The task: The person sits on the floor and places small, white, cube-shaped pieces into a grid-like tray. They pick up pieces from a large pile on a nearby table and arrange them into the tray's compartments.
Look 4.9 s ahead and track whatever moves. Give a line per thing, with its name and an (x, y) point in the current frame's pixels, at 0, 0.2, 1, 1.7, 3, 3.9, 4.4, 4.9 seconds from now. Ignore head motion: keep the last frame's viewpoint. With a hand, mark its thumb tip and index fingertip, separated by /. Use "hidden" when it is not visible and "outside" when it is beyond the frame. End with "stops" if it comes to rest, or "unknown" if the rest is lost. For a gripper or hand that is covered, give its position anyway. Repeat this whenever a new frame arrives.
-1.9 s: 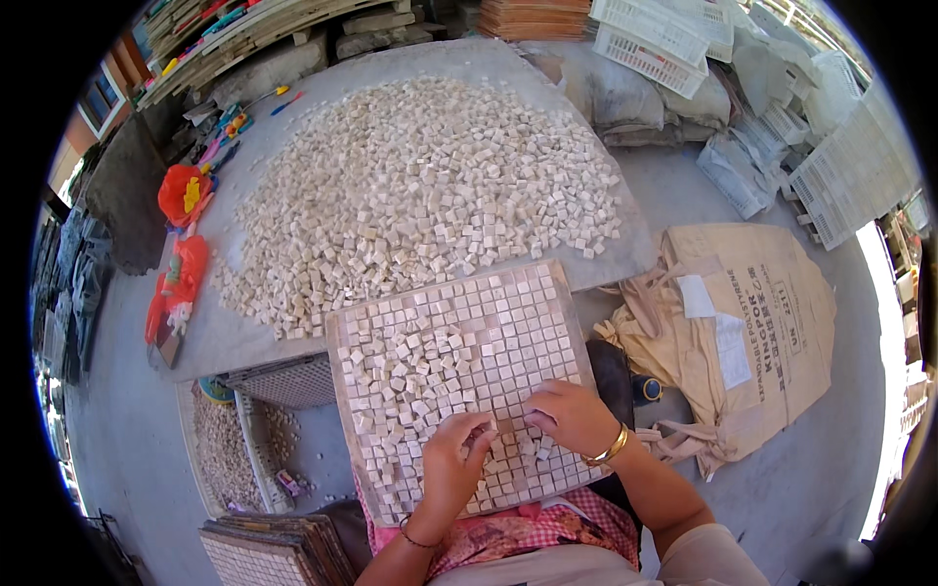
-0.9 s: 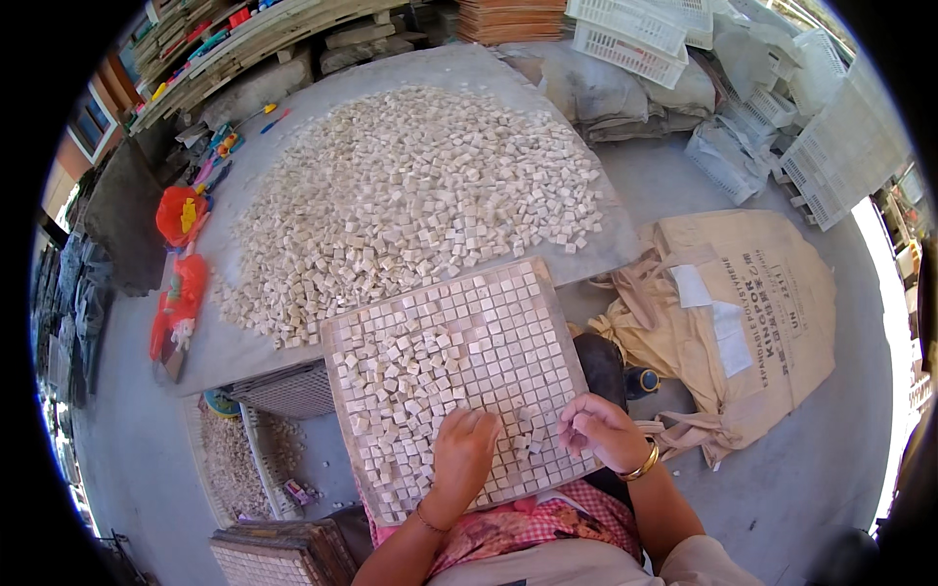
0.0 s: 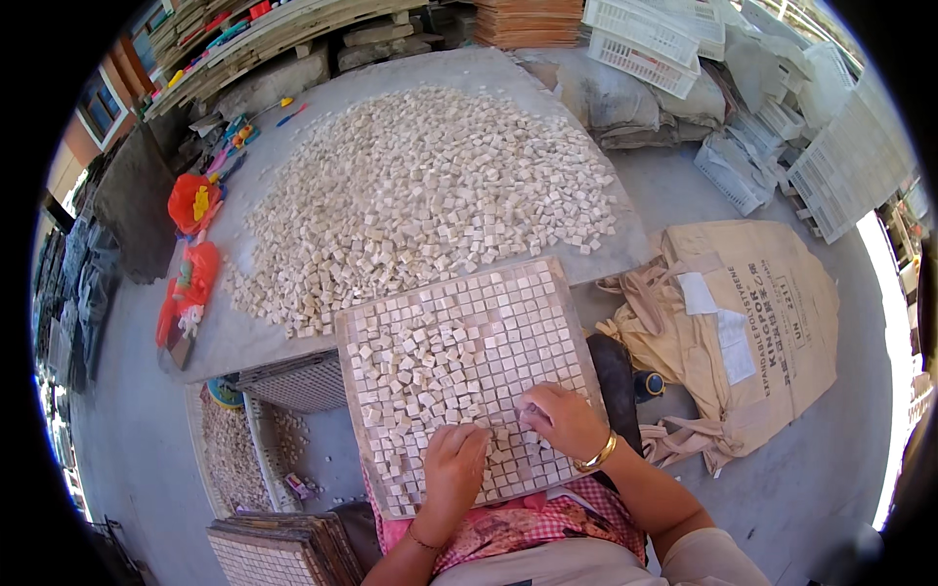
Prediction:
left hand: (484, 443)/(486, 433) (496, 426)/(494, 424) (481, 464)/(483, 458) (488, 478)/(488, 470) (487, 518)/(502, 491) (491, 477)/(489, 472) (434, 479)/(447, 488) (511, 498)/(515, 484)
right hand: (525, 418)/(530, 408) (580, 402)/(571, 401) (551, 426)/(551, 408) (528, 469)/(527, 454) (532, 481)/(535, 472) (550, 484)/(543, 481) (526, 488)/(524, 479) (523, 492)/(515, 494)

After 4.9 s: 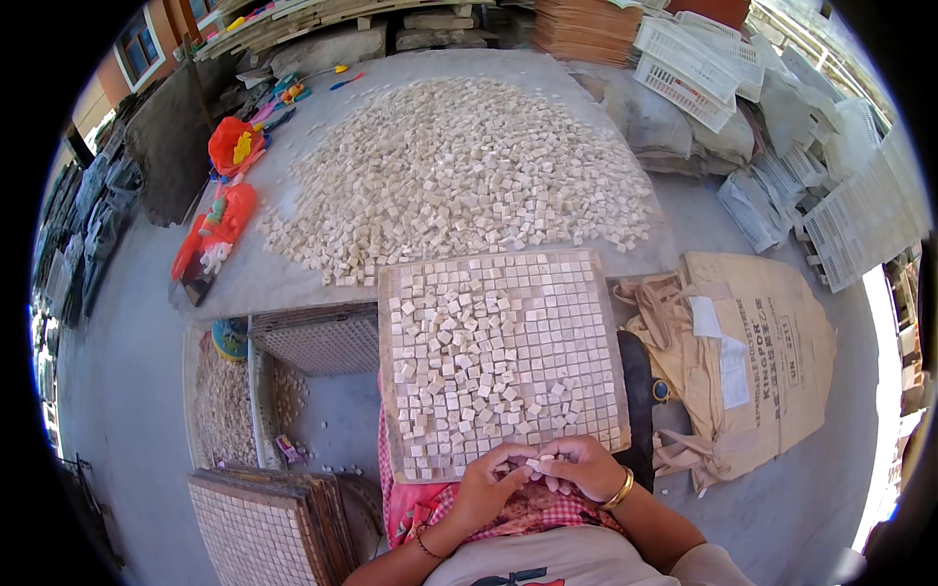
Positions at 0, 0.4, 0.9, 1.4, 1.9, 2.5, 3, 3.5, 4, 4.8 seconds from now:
left hand: (529, 470)/(533, 457) (523, 471)/(523, 461) (502, 457)/(506, 456) (492, 451)/(498, 453) (475, 454)/(478, 454) (492, 465)/(490, 460) (493, 467)/(491, 468) (477, 454)/(478, 445) (475, 437)/(477, 431) (498, 447)/(498, 437)
right hand: (544, 464)/(533, 467) (540, 470)/(535, 460) (544, 464)/(544, 457) (540, 467)/(536, 459) (534, 471)/(537, 464) (528, 467)/(530, 457) (509, 441)/(510, 431) (516, 436)/(516, 433) (527, 430)/(536, 421) (540, 435)/(544, 427)

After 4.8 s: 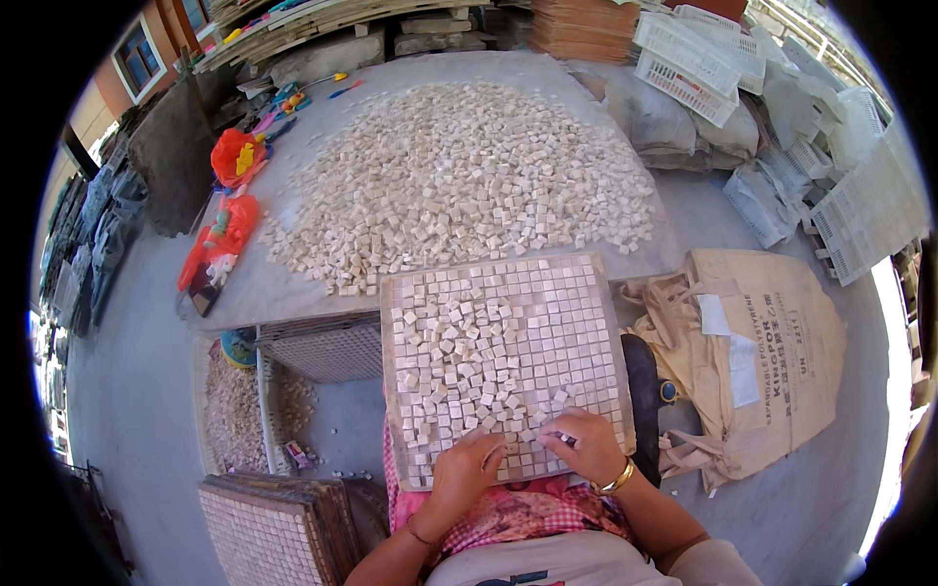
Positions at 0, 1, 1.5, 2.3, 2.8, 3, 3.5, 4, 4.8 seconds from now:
handful of small white stone cubes: hidden hidden hidden (585, 417) (585, 438) (586, 427) hidden hidden (610, 389)
left hand: (503, 453)/(503, 442) (514, 436)/(511, 419) (514, 432)/(510, 418) (541, 459)/(532, 448) (548, 454)/(544, 445) (510, 448)/(514, 437) (470, 439)/(473, 439) (505, 444)/(508, 440) (470, 405)/(483, 413)
right hand: (544, 440)/(548, 433) (545, 460)/(545, 450) (532, 427)/(534, 412) (562, 423)/(557, 417) (581, 435)/(574, 432) (580, 435)/(571, 431) (524, 415)/(528, 405) (542, 399)/(544, 393) (610, 378)/(599, 390)

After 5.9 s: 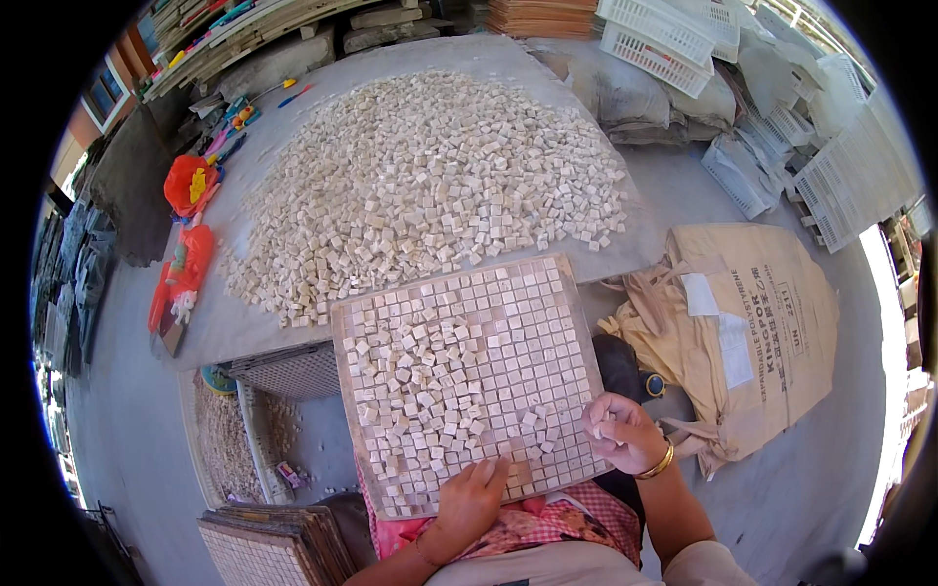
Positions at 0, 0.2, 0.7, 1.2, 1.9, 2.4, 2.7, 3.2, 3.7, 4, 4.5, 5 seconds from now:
handful of small white stone cubes: (608, 426) (611, 436) (617, 432) hidden hidden hidden (583, 441) (603, 437) (603, 429) (611, 423) (608, 422) (494, 487)
left hand: (498, 482)/(505, 461) (498, 480)/(503, 461) (506, 469)/(500, 459) (494, 453)/(494, 454) (488, 458)/(502, 467) (507, 476)/(513, 474) (525, 476)/(532, 462) (524, 467)/(534, 453) (524, 464)/(531, 451) (527, 465)/(532, 454) (527, 463)/(530, 461) (491, 456)/(513, 456)
right hand: (602, 426)/(596, 424) (616, 426)/(606, 425) (614, 431)/(605, 433) (537, 463)/(542, 450) (530, 443)/(532, 436) (527, 448)/(530, 442) (558, 440)/(559, 433) (577, 437)/(576, 434) (579, 430)/(578, 429) (585, 422)/(580, 425) (614, 390)/(594, 406) (485, 480)/(488, 469)

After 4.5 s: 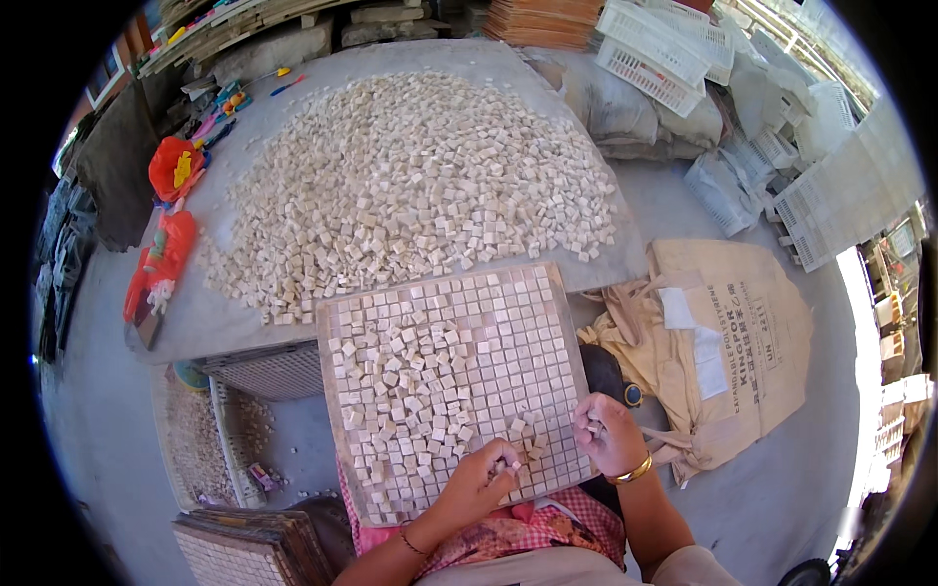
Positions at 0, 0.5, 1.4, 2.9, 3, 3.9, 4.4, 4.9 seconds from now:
handful of small white stone cubes: (596, 431) (483, 495) (437, 499) (436, 480) (438, 476) (220, 435) hidden hidden
left hand: (515, 471)/(518, 468) (478, 463)/(500, 463) (434, 472)/(458, 474) (411, 453)/(435, 462) (417, 452)/(439, 461) (199, 437)/(214, 427) (336, 423)/(329, 408) (436, 419)/(436, 412)
right hand: (603, 399)/(582, 415) (477, 488)/(479, 477) (471, 438)/(462, 424) (507, 390)/(503, 372) (504, 396)/(500, 378) (498, 433)/(497, 416) (506, 417)/(502, 408) (471, 415)/(465, 401)

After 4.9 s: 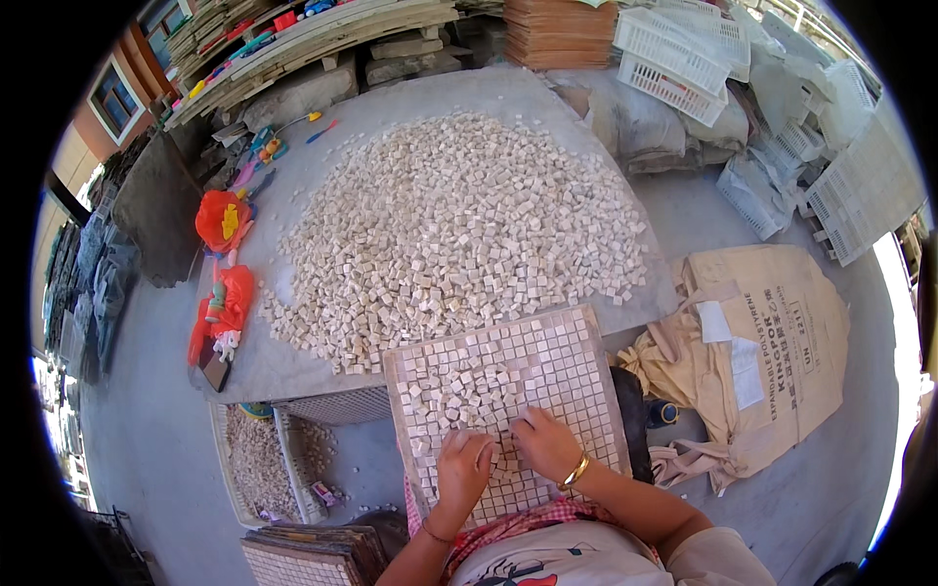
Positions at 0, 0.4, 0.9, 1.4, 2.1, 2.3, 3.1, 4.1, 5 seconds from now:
small white stone cube: hidden hidden hidden hidden hidden hidden (537, 482) (547, 475) (515, 497)
left hand: (491, 448)/(490, 442) (508, 465)/(511, 457) (500, 481)/(502, 470) (487, 485)/(489, 475) (501, 487)/(506, 474) (493, 495)/(499, 482) (489, 485)/(485, 475) (489, 498)/(498, 479) (504, 494)/(513, 488)
right hand: (520, 442)/(515, 431) (535, 439)/(532, 428) (523, 457)/(517, 450) (520, 457)/(509, 445) (534, 456)/(530, 451) (532, 471)/(525, 467) (542, 484)/(536, 480) (552, 472)/(546, 470) (525, 498)/(521, 491)

